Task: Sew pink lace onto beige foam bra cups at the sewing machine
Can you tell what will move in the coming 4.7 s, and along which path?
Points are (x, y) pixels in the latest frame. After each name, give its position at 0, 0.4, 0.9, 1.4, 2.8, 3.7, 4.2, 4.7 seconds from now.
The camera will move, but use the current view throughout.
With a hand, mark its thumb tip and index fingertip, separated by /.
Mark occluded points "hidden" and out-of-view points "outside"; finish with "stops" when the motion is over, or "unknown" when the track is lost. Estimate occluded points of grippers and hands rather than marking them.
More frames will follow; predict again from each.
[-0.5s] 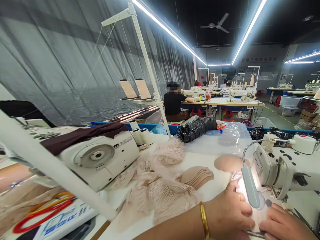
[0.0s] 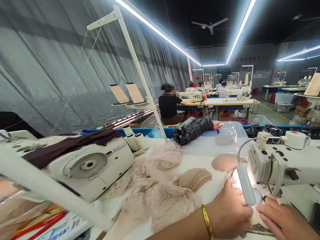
beige foam bra cup with pink lace: (245, 187) (244, 178) (234, 176) stops
pink lace bra piece: (171, 203) (171, 203) (174, 216) outside outside outside (237, 229) (244, 215)
small beige foam pad: (190, 179) (190, 179) (190, 179) (190, 179) (194, 186) outside hidden hidden
right hand: (262, 215)/(259, 221) (261, 207)/(254, 203) unknown

